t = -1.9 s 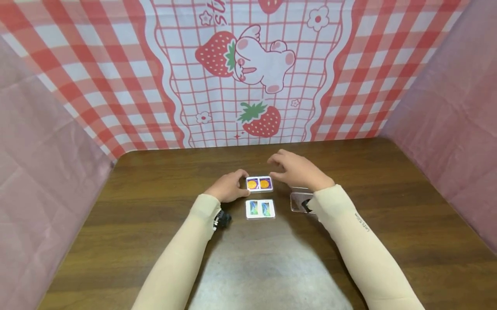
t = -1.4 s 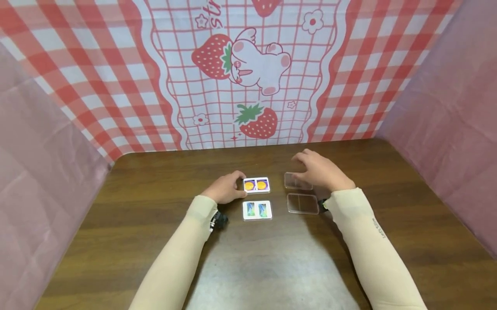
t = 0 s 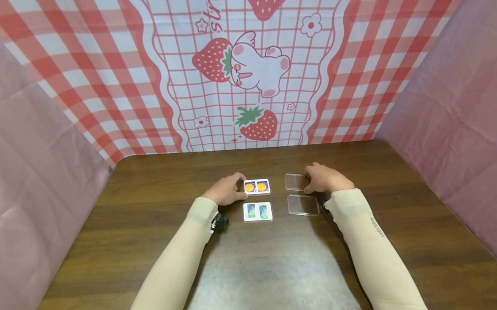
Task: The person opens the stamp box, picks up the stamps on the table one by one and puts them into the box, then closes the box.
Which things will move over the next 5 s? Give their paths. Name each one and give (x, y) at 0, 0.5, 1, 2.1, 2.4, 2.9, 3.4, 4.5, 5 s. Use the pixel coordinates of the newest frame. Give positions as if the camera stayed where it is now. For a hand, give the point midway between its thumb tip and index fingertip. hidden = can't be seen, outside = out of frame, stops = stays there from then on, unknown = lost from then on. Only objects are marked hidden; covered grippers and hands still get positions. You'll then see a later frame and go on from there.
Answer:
clear plastic lid: (298, 182) (298, 181) (297, 181) (285, 164) (284, 164) (269, 167) (259, 176) (257, 183) (257, 184)
right hand: (309, 184) (309, 185) (307, 184) (296, 168) (294, 168) (280, 170) (270, 178) (267, 185) (267, 185)

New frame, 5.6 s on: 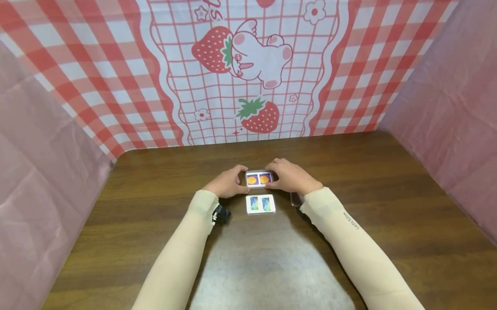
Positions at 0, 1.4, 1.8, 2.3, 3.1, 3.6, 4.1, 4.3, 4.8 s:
white box base with orange stamps: (259, 179) (256, 168) stops
white box base with green-blue stamps: (260, 204) (260, 204) (260, 204) (261, 202) (261, 193) (263, 189) (259, 190) stops
clear plastic lid: (259, 178) (256, 167) stops
clear plastic lid: (296, 199) (296, 199) (296, 199) (296, 199) (296, 199) (308, 198) (307, 194) (304, 190) (289, 167)
left hand: (254, 178) (249, 168) (251, 198) (254, 204) (256, 196) stops
right hand: (270, 178) (278, 169) (280, 166) (286, 164) (312, 190) (314, 198) (313, 193) (311, 190) (297, 171)

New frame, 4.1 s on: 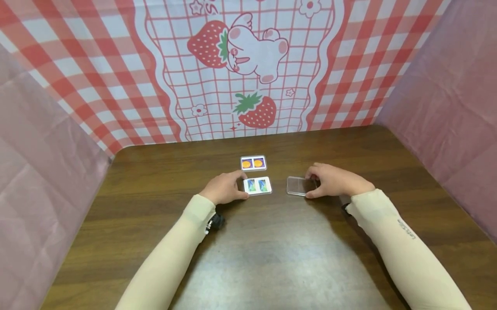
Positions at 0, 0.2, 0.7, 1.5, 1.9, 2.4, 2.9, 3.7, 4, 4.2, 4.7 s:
clear plastic lid: (301, 187) (299, 183) (283, 161) (270, 161) (268, 164) (265, 168) (259, 180) (258, 185) stops
right hand: (309, 188) (308, 185) (293, 165) (280, 166) (278, 167) (275, 171) (270, 182) (268, 187) (268, 186) (270, 185) (273, 185)

